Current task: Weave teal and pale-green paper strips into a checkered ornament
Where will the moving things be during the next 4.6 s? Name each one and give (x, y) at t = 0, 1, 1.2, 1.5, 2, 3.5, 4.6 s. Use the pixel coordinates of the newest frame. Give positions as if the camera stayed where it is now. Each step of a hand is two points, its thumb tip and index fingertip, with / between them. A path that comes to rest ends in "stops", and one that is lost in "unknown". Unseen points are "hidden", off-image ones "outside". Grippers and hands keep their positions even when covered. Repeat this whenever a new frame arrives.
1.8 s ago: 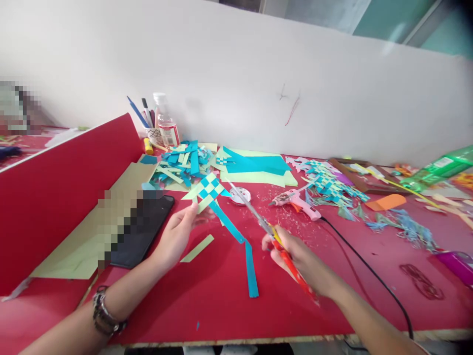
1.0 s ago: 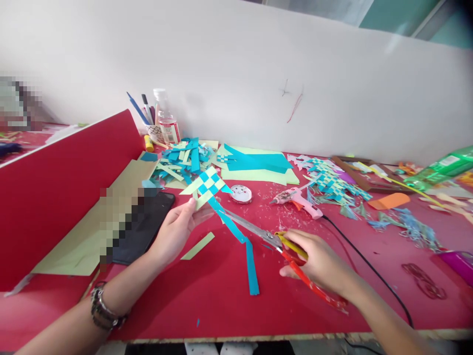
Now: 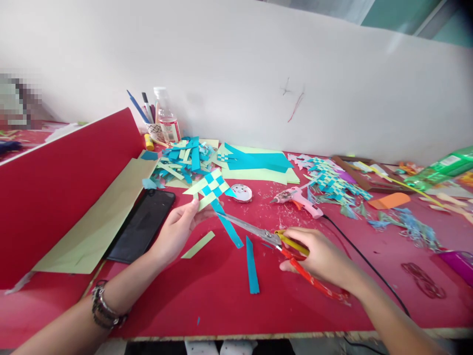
woven teal and pale-green checkered paper ornament: (213, 186) (201, 180) (201, 177) (206, 179) (231, 186) (190, 178) (189, 176)
bunch of pale-green and teal paper offcuts: (199, 245) (199, 245) (199, 245) (199, 245) hidden (214, 229) (211, 228)
short teal paper offcut: (252, 265) (252, 265) (252, 265) (252, 265) (252, 265) (248, 258) (243, 256)
left hand: (201, 199)/(214, 203) (192, 192)/(202, 197) (191, 190)/(199, 194) (198, 192)/(204, 198) (221, 199)/(233, 199) (191, 192)/(193, 197) (184, 191)/(188, 207)
right hand: (279, 262)/(281, 248) (283, 258)/(292, 253) (285, 250)/(295, 250) (289, 246)/(290, 238) (232, 222)/(236, 222) (210, 246)/(204, 209) (228, 236)/(213, 224)

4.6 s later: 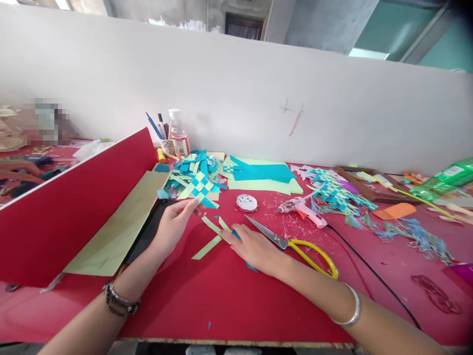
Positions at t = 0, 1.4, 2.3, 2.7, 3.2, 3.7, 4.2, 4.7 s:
woven teal and pale-green checkered paper ornament: (200, 187) (204, 193) (199, 189) (200, 190) (206, 194) (229, 235) (235, 236) (235, 236)
bunch of pale-green and teal paper offcuts: (220, 235) (210, 236) (213, 214) (243, 207) (263, 219) (277, 192) (281, 182) (293, 176)
short teal paper offcut: (250, 264) hidden hidden (248, 238) (255, 264) (250, 240) (249, 256) (255, 257)
left hand: (196, 201)/(199, 215) (199, 203)/(201, 214) (197, 201)/(199, 210) (197, 202)/(200, 211) (201, 204)/(203, 217) (219, 229)/(209, 229) (248, 265)/(249, 251) (249, 254)/(247, 256)
right hand: (235, 244)/(221, 232) (205, 260)/(203, 218) (217, 221)/(208, 219) (241, 194)/(242, 191) (252, 210)/(251, 212) (290, 163)/(286, 179) (295, 152)/(289, 170) (304, 150)/(297, 167)

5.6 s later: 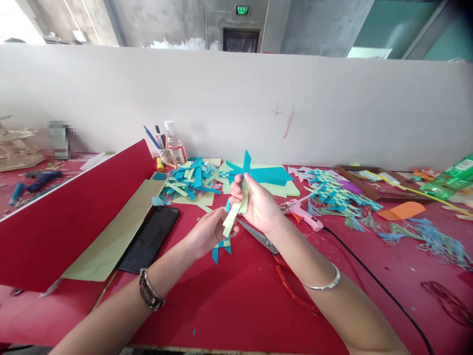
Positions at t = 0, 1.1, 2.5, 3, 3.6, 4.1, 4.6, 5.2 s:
woven teal and pale-green checkered paper ornament: (222, 244) (222, 244) (221, 240) (221, 234) (245, 194) (228, 178) stops
bunch of pale-green and teal paper offcuts: (238, 199) (221, 182) (194, 176) stops
long teal paper strip: (265, 176) (265, 176) (265, 176) (265, 176) (265, 176) (257, 173) (261, 161) (241, 249)
right hand: (244, 170)/(241, 181) (234, 178)/(231, 172) (253, 177)/(245, 172) (224, 217)/(220, 213) (248, 184)/(246, 189) (239, 167)/(241, 164) (257, 151)/(257, 148) (251, 260)/(250, 264)

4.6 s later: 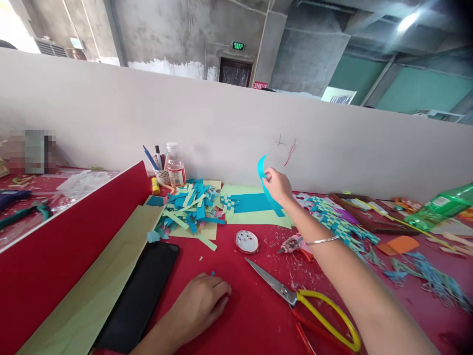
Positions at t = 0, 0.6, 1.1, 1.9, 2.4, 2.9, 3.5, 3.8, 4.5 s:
long teal paper strip: (267, 188) (265, 313) outside outside outside outside outside outside outside
left hand: (225, 295)/(230, 299) outside outside outside outside outside outside outside outside
right hand: (264, 179)/(263, 176) (287, 336)/(282, 338) outside outside outside outside outside outside outside

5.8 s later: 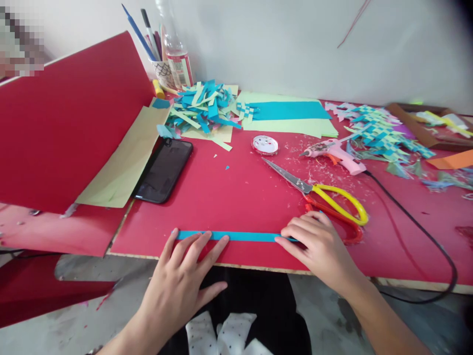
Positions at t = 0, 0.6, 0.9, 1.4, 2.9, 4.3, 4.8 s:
long teal paper strip: (256, 238) (251, 237) (245, 236) (244, 235) (243, 233) (249, 256) (247, 238)
left hand: (224, 275)/(226, 238) (215, 270)/(223, 237) (204, 270)/(214, 236) (204, 274)/(213, 236) (207, 278)/(210, 238) (224, 269)/(227, 257) (233, 232)/(231, 245)
right hand: (279, 235)/(285, 242) (302, 236)/(308, 242) (303, 235)/(305, 239) (304, 231)/(309, 237) (249, 278)/(253, 232) (253, 257)/(252, 257) (255, 237)/(260, 248)

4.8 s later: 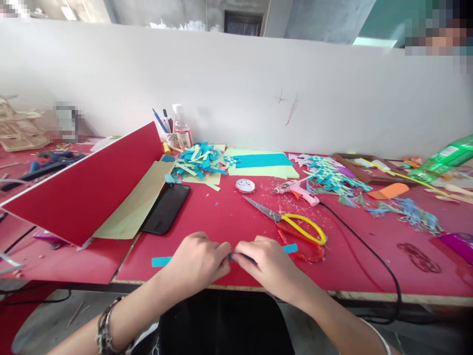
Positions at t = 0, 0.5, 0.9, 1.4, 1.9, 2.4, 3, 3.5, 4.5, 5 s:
long teal paper strip: (230, 256) (261, 237) (242, 247) (213, 243) (223, 248) (226, 245) (243, 236) (244, 244) (247, 242) (219, 241)
left hand: (220, 252)/(218, 263) (181, 216)/(179, 220) (233, 248)/(226, 264) (200, 244)/(196, 261) (219, 247)/(226, 249) (207, 241)/(204, 251) (221, 239)/(226, 219) (239, 241)/(232, 250) (242, 235)/(236, 241) (233, 237)/(233, 245)
right hand: (235, 254)/(241, 265) (268, 236)/(269, 246) (253, 243)/(254, 251) (296, 225)/(295, 234) (237, 251)/(238, 257) (240, 242)/(243, 251) (261, 237)/(257, 242) (259, 237)/(257, 245) (251, 226)/(247, 234) (248, 236)/(251, 244)

